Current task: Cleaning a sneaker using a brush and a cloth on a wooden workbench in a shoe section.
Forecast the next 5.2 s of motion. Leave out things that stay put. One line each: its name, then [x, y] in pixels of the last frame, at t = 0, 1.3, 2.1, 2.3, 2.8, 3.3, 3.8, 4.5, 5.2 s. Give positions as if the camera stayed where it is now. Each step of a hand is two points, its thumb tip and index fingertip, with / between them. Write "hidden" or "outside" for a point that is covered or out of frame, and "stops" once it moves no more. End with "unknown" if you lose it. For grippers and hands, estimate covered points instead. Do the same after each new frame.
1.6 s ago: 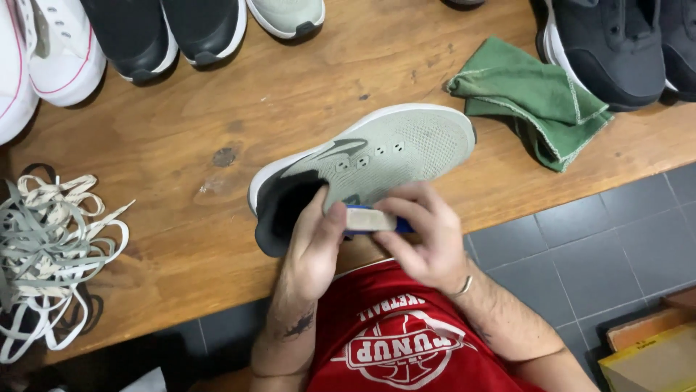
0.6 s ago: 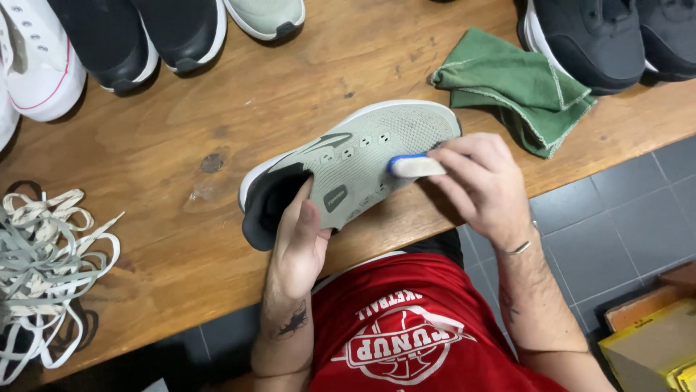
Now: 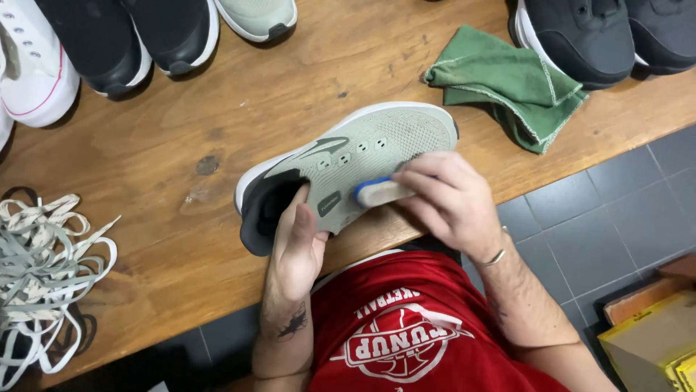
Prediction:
gray-green knit sneaker: [348, 171] [359, 190] [361, 190] [361, 194] [361, 192] [360, 190] [361, 200] [375, 195] [375, 196]
blue and white shoe brush: [391, 192] [436, 171] [405, 201] [451, 162] [460, 152] [482, 154] [477, 153] [437, 176] [378, 236]
left hand: [304, 200]/[336, 164] [356, 213]/[377, 211] [379, 216]/[382, 202] [379, 224]/[384, 221] [350, 230]/[365, 215] [319, 191]/[369, 175] [343, 215]/[374, 197] [383, 237]/[381, 220] [379, 238]/[404, 209]
right hand: [400, 197]/[398, 178] [431, 179]/[441, 161] [402, 208]/[409, 188] [447, 171]/[459, 154] [458, 157]/[468, 140] [476, 158]/[489, 141] [470, 164]/[475, 134] [434, 188]/[436, 152] [379, 240]/[367, 206]

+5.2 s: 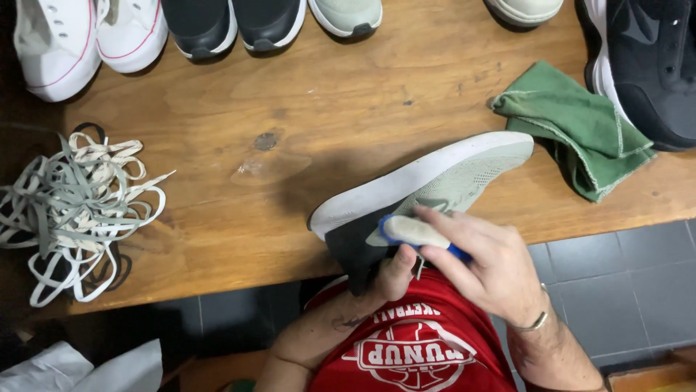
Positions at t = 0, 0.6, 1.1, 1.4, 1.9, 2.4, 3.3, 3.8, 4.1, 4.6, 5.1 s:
gray-green knit sneaker: [419, 199] [416, 196] [411, 197] [407, 196] [397, 175] [389, 145] [388, 151] [395, 162] [394, 157] [391, 144] [404, 140]
blue and white shoe brush: [424, 235] [507, 168] [510, 170] [526, 161] [561, 149] [494, 142] [478, 140] [489, 162] [497, 177] [516, 150] [472, 184]
left hand: [416, 240]/[443, 219] [394, 223]/[401, 225] [393, 228]/[427, 210] [379, 218]/[418, 196] [394, 248]/[396, 217] [403, 198]/[371, 199] [400, 170]/[372, 208] [396, 189]/[367, 224] [389, 179]/[360, 211] [388, 184]/[359, 176] [380, 185]/[412, 144]
right hand: [424, 240]/[420, 204] [494, 183]/[508, 151] [494, 181]/[511, 146] [508, 172]/[525, 141] [547, 160]/[564, 135] [485, 157]/[500, 130] [474, 154]/[479, 123] [491, 175]/[492, 149] [500, 172]/[514, 140] [505, 165]/[515, 137] [476, 196]/[474, 169]

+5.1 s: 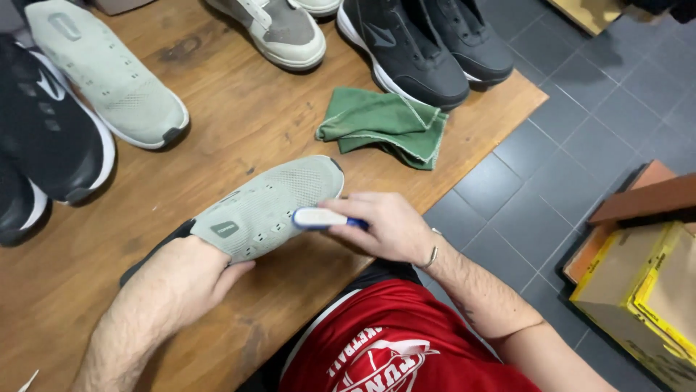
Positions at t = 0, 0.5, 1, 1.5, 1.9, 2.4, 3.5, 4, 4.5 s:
gray-green knit sneaker: [252, 215] [267, 231] [260, 228] [260, 227] [264, 228] [254, 239] [233, 230] [254, 222] [247, 224]
blue and white shoe brush: [327, 219] [350, 194] [328, 202] [323, 185] [340, 243] [347, 245] [352, 183] [272, 250] [345, 178]
left hand: [254, 263]/[262, 214] [277, 286]/[281, 232] [248, 286]/[261, 235] [274, 270]/[278, 225] [267, 239]/[260, 203] [254, 238]/[252, 213] [218, 225]/[240, 213] [236, 230]/[245, 218] [227, 221]/[242, 215]
right hand: [334, 227]/[323, 205] [353, 207]/[348, 181] [332, 214]/[325, 193] [328, 197]/[324, 169] [337, 247]/[320, 226] [346, 241]/[331, 224] [350, 188]/[343, 167] [279, 258]/[265, 237] [343, 191]/[338, 167]

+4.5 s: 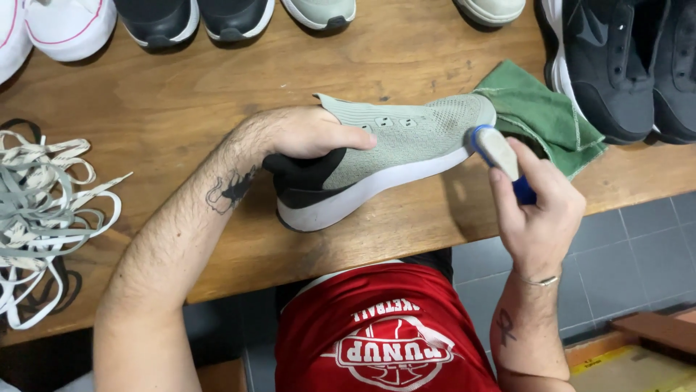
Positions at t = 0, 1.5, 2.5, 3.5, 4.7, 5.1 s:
blue and white shoe brush: [500, 160] [392, 203] [436, 166] [433, 184] [485, 161] [489, 152]
left hand: [375, 139]/[370, 141] [412, 117]/[383, 142] [406, 104]/[376, 149] [396, 106]/[362, 148] [379, 100]/[362, 136] [388, 100]/[367, 138]
right hand: [489, 171]/[500, 145] [396, 206]/[397, 174] [435, 174]/[449, 148] [432, 193]/[444, 174] [481, 168]/[493, 149] [488, 166]/[499, 145]

